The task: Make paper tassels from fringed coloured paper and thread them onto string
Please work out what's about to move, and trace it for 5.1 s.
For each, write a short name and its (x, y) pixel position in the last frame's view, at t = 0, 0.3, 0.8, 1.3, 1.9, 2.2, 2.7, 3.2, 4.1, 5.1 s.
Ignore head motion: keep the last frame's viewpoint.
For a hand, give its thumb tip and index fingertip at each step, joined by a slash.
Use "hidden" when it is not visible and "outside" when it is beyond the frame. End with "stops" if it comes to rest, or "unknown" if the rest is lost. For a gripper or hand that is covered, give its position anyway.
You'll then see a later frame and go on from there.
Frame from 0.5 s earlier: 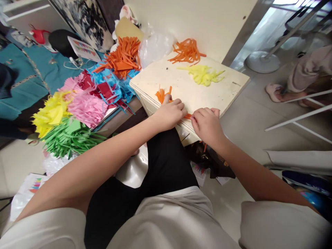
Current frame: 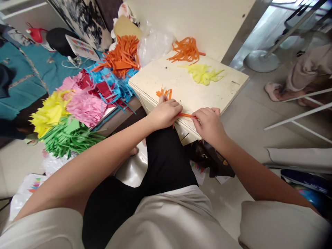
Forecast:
orange fringed paper tassel: (185, 116) (185, 116) (186, 114) (186, 116) (186, 115) (186, 115) (186, 120) (152, 135) (79, 152) (89, 156)
left hand: (178, 113)/(177, 116) (178, 114)/(176, 118) (176, 111)/(177, 114) (177, 115)/(178, 120) (176, 113)/(176, 115) (175, 113)/(176, 113) (175, 117)/(177, 121) (147, 142)/(151, 138) (66, 145)/(79, 140) (70, 142)/(84, 138)
right hand: (193, 118)/(191, 120) (194, 118)/(193, 122) (196, 114)/(198, 119) (191, 117)/(190, 121) (194, 114)/(194, 118) (196, 113)/(196, 116) (192, 122)/(191, 124) (161, 130)/(164, 135) (57, 144)/(78, 136) (65, 140)/(86, 131)

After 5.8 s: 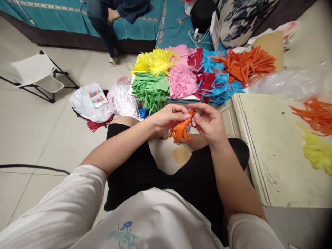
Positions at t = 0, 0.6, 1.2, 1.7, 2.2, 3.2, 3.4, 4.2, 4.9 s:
orange fringed paper tassel: (182, 128) (182, 124) (179, 119) (182, 122) (181, 119) (179, 126) (178, 125) (180, 131) (180, 130)
left hand: (192, 117)/(187, 117) (197, 123)/(189, 119) (193, 117)/(187, 117) (192, 116)/(187, 115) (198, 120)/(189, 116) (188, 116)/(184, 116) (186, 119)/(183, 118) (190, 124)/(184, 122) (192, 128)/(187, 123)
right hand: (190, 114)/(189, 107) (190, 116)/(192, 116) (194, 112)/(195, 116) (190, 112)/(194, 111) (192, 110)/(195, 118) (187, 115)/(190, 114) (187, 117)/(191, 115) (185, 121)/(191, 120) (188, 115)/(192, 118)

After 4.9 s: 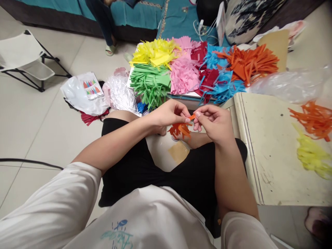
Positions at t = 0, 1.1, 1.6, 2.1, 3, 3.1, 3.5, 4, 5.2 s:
orange fringed paper tassel: (181, 128) (183, 129) (187, 125) (183, 126) (174, 118) (175, 120) (177, 112) (177, 112) (175, 118)
left hand: (194, 126)/(188, 121) (190, 127)/(184, 128) (194, 126)/(186, 128) (193, 122)/(189, 122) (188, 105)/(185, 111) (188, 106)/(185, 111) (187, 109)/(184, 114) (186, 109)/(185, 114) (188, 107)/(186, 112)

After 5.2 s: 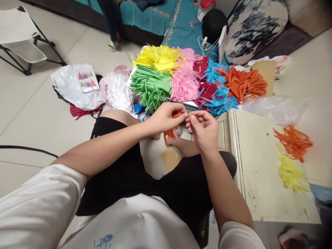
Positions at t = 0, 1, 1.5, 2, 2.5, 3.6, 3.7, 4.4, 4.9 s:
orange fringed paper tassel: (173, 126) (177, 129) (178, 127) (176, 125) (176, 124) (181, 120) (181, 119) (177, 123) (179, 120)
left hand: (187, 117)/(184, 121) (191, 117)/(185, 119) (192, 120)/(187, 120) (188, 117)/(185, 120) (188, 118)/(186, 120) (188, 120)/(190, 119) (189, 121)/(190, 120) (193, 122)/(189, 120) (194, 121)/(190, 118)
right hand: (188, 114)/(189, 114) (187, 111)/(190, 118) (188, 114)/(190, 116) (190, 113)/(192, 117) (190, 114)/(191, 116) (191, 113)/(196, 119) (191, 113)/(196, 119) (192, 114)/(194, 119) (193, 115)/(194, 120)

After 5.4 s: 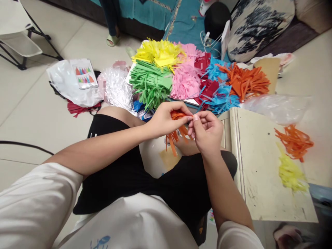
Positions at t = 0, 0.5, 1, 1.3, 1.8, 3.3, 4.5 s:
orange fringed paper tassel: (177, 127) (177, 124) (178, 123) (180, 120) (177, 120) (211, 141) outside
left hand: (199, 123)/(189, 119) (195, 118)/(190, 117) (196, 115)/(190, 116) (196, 121)/(189, 120) (197, 119)/(191, 117) (185, 111)/(183, 112) (184, 109)/(182, 108)
right hand: (191, 113)/(193, 119) (190, 112)/(194, 119) (191, 114)/(193, 118) (191, 115)/(193, 121) (200, 115)/(201, 120) (203, 121)/(200, 126) (289, 132)/(279, 134)

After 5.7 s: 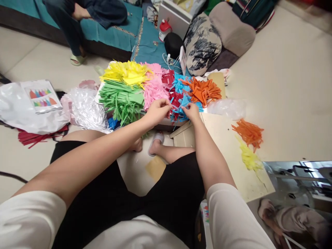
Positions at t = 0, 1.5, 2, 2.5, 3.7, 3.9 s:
blue fringed paper bundle: (187, 104) (208, 83) (193, 119) (155, 139) (144, 153) (144, 153)
left hand: (170, 109)/(170, 109) (158, 105)/(158, 105) (155, 90)/(152, 90) (162, 127)/(160, 128) (164, 138)/(152, 132) (162, 141)/(152, 132)
right hand: (183, 108)/(185, 109) (218, 95)/(216, 91) (218, 98)/(208, 100) (172, 114)/(173, 112) (152, 148)/(161, 143) (152, 147)/(161, 143)

